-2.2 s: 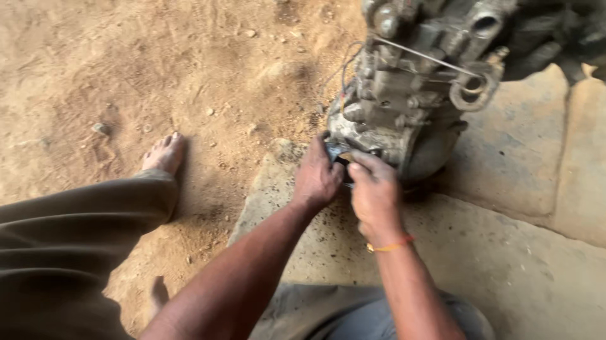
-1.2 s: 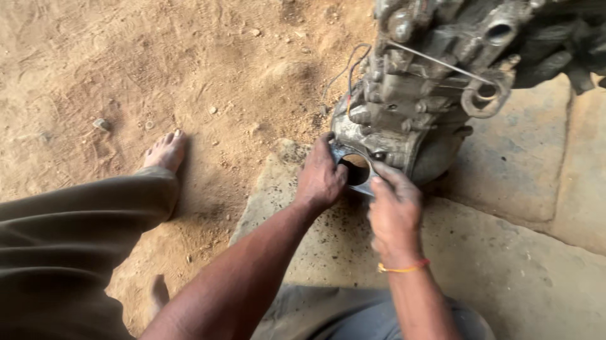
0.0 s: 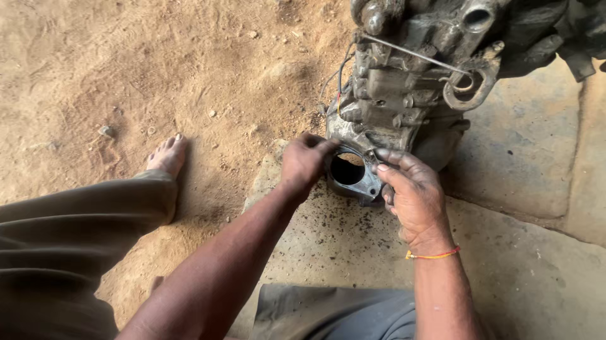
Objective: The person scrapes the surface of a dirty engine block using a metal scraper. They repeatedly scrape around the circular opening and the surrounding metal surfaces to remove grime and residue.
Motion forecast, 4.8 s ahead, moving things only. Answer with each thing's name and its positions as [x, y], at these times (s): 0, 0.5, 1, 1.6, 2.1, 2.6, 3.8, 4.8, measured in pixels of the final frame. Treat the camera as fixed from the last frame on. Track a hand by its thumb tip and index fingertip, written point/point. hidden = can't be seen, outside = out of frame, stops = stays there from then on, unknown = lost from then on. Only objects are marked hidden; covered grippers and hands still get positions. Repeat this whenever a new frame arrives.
flat metal scraper blade: [381, 161] [363, 167] [394, 186] [421, 183] [415, 186] [412, 185] [406, 188] [407, 191]
left hand: [329, 139]/[316, 137] [320, 141]/[315, 142] [327, 136]/[323, 142] [326, 135]/[324, 144] [330, 133]/[325, 146] [329, 134]/[324, 142] [326, 129]/[321, 135] [326, 134]/[322, 149]
right hand: [380, 168]/[377, 156] [363, 180]/[369, 170] [398, 195]/[400, 182] [429, 197]/[426, 184] [417, 193]/[412, 182] [421, 192]/[415, 181] [404, 197]/[403, 186] [405, 198]/[406, 185]

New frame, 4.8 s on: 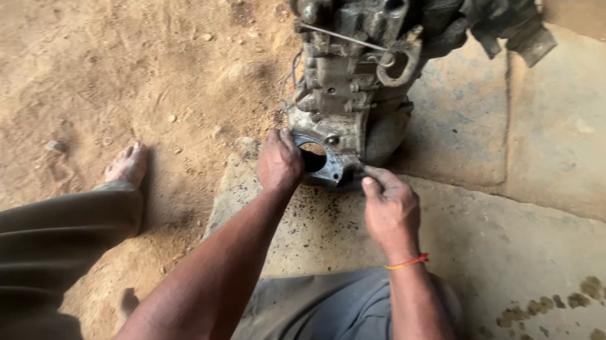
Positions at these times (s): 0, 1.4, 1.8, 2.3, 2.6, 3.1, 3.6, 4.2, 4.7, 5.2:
flat metal scraper blade: [365, 175] [353, 179] [354, 172] [341, 170] [388, 163] [391, 161] [399, 168] [392, 167] [397, 169] [384, 166]
left hand: [287, 130]/[286, 145] [287, 129]/[284, 140] [285, 130]/[283, 145] [284, 132]/[286, 139] [285, 133]/[286, 141] [284, 131]/[287, 141] [286, 131]/[288, 143] [287, 128]/[284, 134] [286, 132]/[280, 138] [285, 130]/[274, 135]
right hand: [363, 181]/[363, 170] [354, 180]/[356, 171] [353, 182]/[353, 171] [340, 185]/[339, 176] [384, 162]/[383, 147] [379, 158]/[395, 157] [382, 159]/[394, 159] [383, 159]/[390, 165] [387, 158]/[396, 161] [376, 157]/[384, 159]

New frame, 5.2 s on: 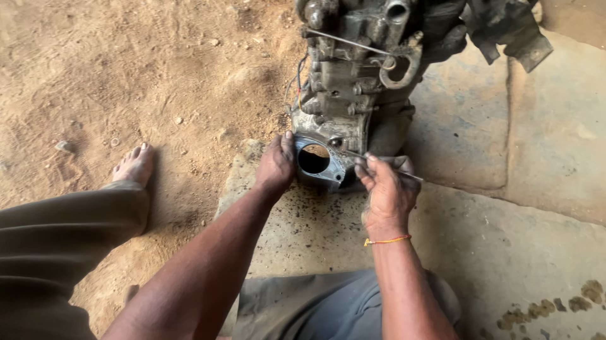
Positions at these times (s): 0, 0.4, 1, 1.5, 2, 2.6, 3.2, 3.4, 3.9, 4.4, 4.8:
flat metal scraper blade: [384, 166] [388, 168] [389, 166] [380, 162] [375, 161] [364, 161] [374, 167] [364, 161] [363, 165] [369, 153] [369, 154]
left hand: [288, 131]/[276, 136] [288, 130]/[280, 136] [289, 130]/[285, 140] [290, 131]/[278, 138] [314, 147]/[285, 128] [344, 184]/[289, 124] [343, 184]/[290, 123] [344, 182]/[291, 122] [345, 180]/[291, 120] [345, 183]/[292, 122] [347, 187]/[294, 122]
right hand: [377, 157]/[384, 160] [374, 157]/[381, 162] [379, 159]/[387, 163] [370, 149]/[380, 156] [360, 151]/[366, 144] [355, 152]/[356, 145] [356, 150]/[356, 145] [355, 153]/[358, 147] [354, 155]/[357, 153] [360, 146]/[358, 145] [362, 147]/[363, 144]

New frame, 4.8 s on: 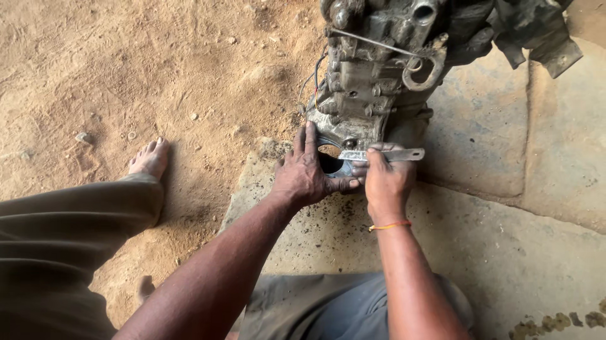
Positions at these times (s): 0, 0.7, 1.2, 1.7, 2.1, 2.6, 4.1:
flat metal scraper blade: [382, 155] [400, 158] [392, 170] [395, 171] [382, 174] [399, 168] [347, 187]
left hand: [358, 187]/[306, 121] [355, 193]/[303, 121] [355, 190]/[304, 121] [354, 190]/[304, 121] [353, 189]/[301, 121] [352, 190]/[301, 122] [345, 159]/[351, 171]
right hand: [375, 148]/[376, 145] [381, 151]/[388, 147] [377, 160]/[379, 154] [377, 159]/[377, 152] [369, 164]/[369, 157] [384, 159]/[385, 153] [366, 183]/[356, 162]

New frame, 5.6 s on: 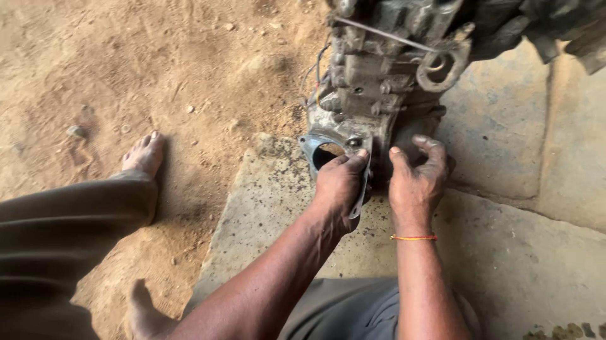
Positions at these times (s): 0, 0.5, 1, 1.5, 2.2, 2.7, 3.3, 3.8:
flat metal scraper blade: [363, 179] [364, 187] [363, 191] [367, 187] [369, 189] [353, 195] [364, 171] [359, 168]
left hand: [365, 147]/[373, 151] [357, 160]/[354, 163] [356, 167]/[353, 170] [362, 159]/[358, 162] [367, 157]/[366, 159] [349, 170]/[344, 171] [356, 163]/[360, 170] [353, 159]/[357, 166]
right hand: [396, 149]/[418, 140] [397, 149]/[418, 140] [395, 149]/[416, 141] [397, 150]/[418, 142] [397, 148]/[417, 140] [377, 164]/[381, 162] [368, 185]/[368, 164] [368, 182]/[368, 165]

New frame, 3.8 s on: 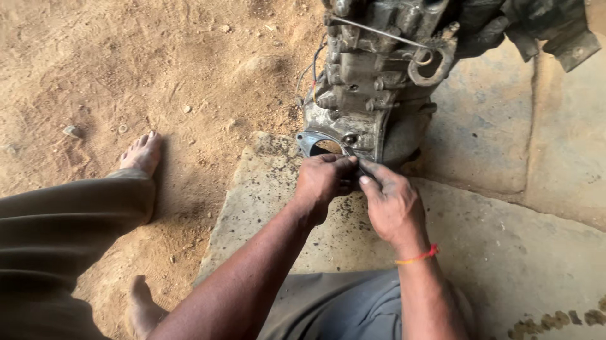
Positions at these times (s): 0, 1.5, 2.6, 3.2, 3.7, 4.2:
flat metal scraper blade: [358, 164] [357, 161] [364, 159] [362, 162] [367, 166] [372, 172]

